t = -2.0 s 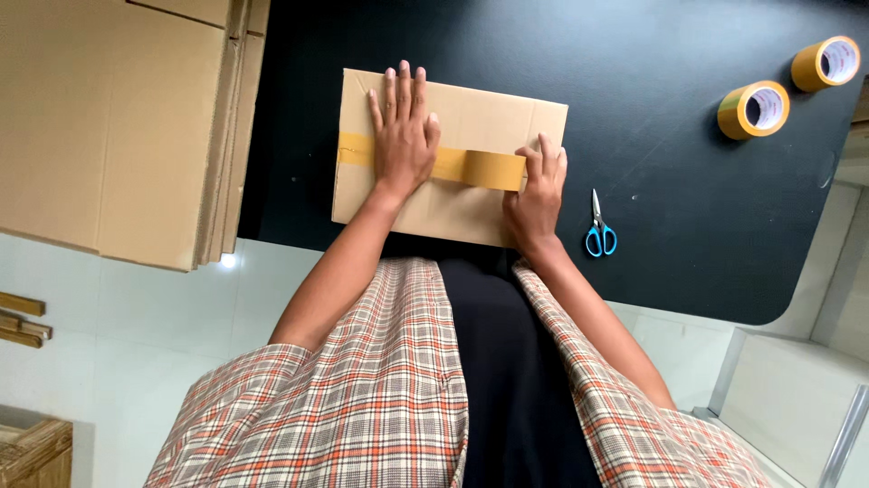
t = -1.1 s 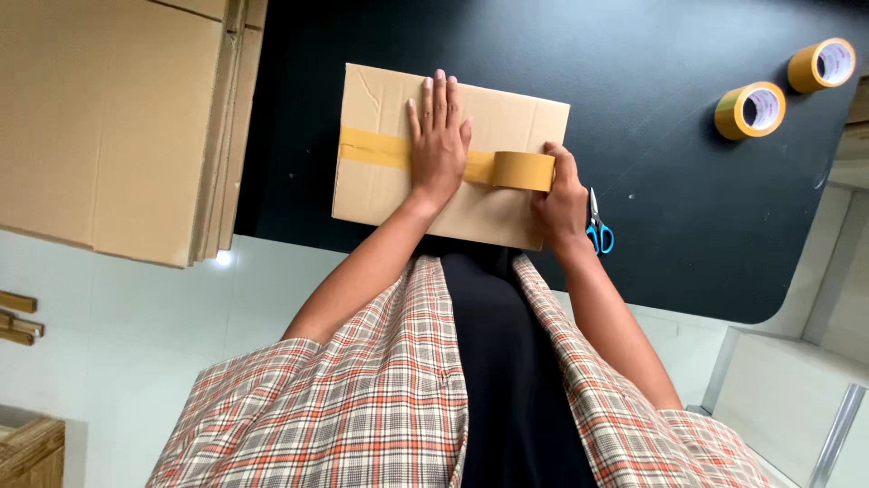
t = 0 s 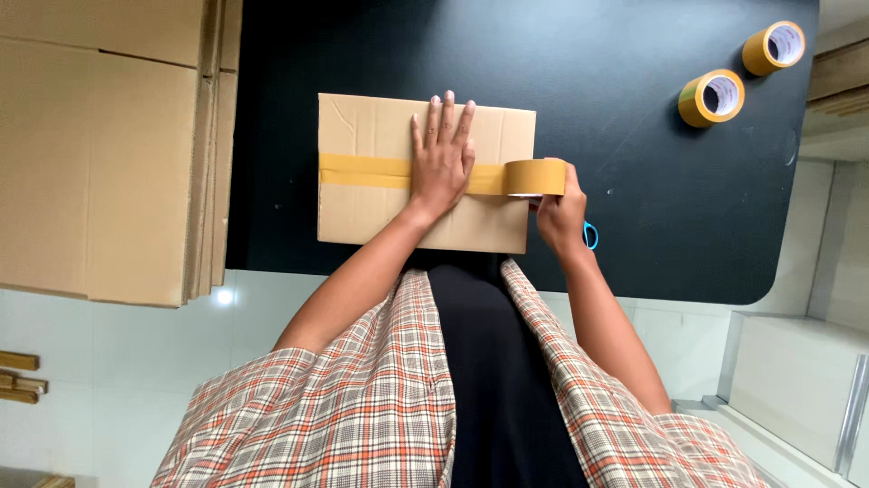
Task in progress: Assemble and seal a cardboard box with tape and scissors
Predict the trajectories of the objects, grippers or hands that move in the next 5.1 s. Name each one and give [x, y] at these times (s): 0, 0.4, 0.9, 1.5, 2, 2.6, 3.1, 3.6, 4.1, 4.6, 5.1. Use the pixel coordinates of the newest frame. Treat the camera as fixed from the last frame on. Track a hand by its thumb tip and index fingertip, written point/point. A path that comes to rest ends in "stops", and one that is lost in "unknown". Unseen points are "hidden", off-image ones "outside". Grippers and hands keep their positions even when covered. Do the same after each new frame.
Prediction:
cardboard box: [425, 174] [427, 176] [463, 173] [455, 153] [451, 154] [502, 162] [621, 228] [656, 256] [582, 223] [581, 211] [551, 191]
roll of tan packing tape: [535, 178] [574, 178] [564, 176] [549, 162] [541, 165] [601, 175] [560, 149] [547, 159] [561, 164] [552, 149] [552, 149]
left hand: [473, 140]/[473, 101] [463, 141]/[464, 101] [474, 146]/[480, 102] [485, 174]/[506, 142] [325, 114]/[327, 151] [345, 113]/[337, 151] [495, 145]/[477, 72] [455, 144]/[472, 94] [475, 162]/[497, 108] [496, 169]/[496, 107] [473, 122]/[473, 81]
right hand: [550, 174]/[544, 160] [587, 185]/[603, 161] [558, 190]/[573, 161] [553, 169]/[554, 145] [522, 168]/[515, 155] [562, 168]/[563, 149] [553, 153]/[592, 102] [555, 146]/[576, 101] [569, 162]/[590, 131] [623, 191]/[633, 116] [578, 240]/[592, 237]

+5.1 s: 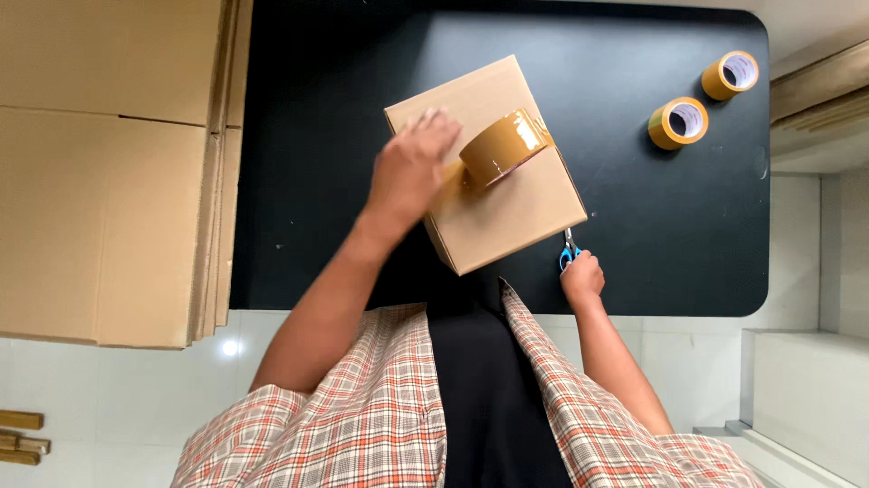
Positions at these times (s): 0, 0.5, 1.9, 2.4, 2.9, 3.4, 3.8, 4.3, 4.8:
cardboard box: [486, 165] [486, 165] [486, 165] [486, 165] [486, 165] [486, 165] [486, 165] [568, 175] [448, 185]
roll of tan packing tape: [502, 149] [484, 145] [488, 81] [490, 82] [463, 79] [459, 91] [471, 88] [573, 104] [581, 181]
blue-handled scissors: [570, 252] [550, 267] [552, 173] [674, 150] [584, 254] [565, 260] stops
left hand: [449, 153]/[445, 117] [482, 159]/[478, 152] [465, 90]/[479, 91] [474, 96]/[485, 83] [450, 93]/[464, 69] [438, 109]/[448, 77] [454, 114]/[463, 79] [477, 165]/[470, 144] [328, 175]/[311, 162]
right hand: [569, 262]/[583, 259] [544, 280]/[565, 261] [550, 173]/[516, 184] [675, 147]/[632, 144] [578, 264]/[596, 268] [595, 216]/[594, 214] [499, 128]/[511, 101] [604, 131]/[592, 136] [600, 200]/[599, 208]

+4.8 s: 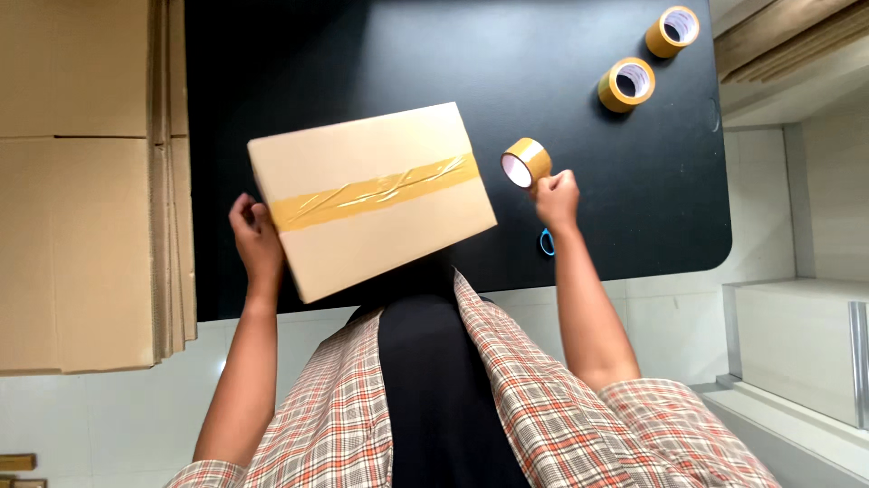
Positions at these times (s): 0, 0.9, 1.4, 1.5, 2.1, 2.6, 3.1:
cardboard box: [372, 198] [354, 202] [349, 215] [348, 216] [305, 147] [304, 111] outside
roll of tan packing tape: [525, 163] [489, 213] stops
left hand: [260, 203]/[242, 193] [240, 222]/[266, 223] [274, 245]/[284, 244] [267, 244]/[283, 239] [132, 268]/[187, 227] [147, 195]/[181, 160] [329, 15]/[317, 27]
right hand: [548, 178]/[549, 185] [486, 235]/[479, 251] [442, 187]/[431, 180] [442, 181]/[429, 167] [520, 162]/[473, 138] [492, 157]/[465, 138] [569, 55]/[559, 71]

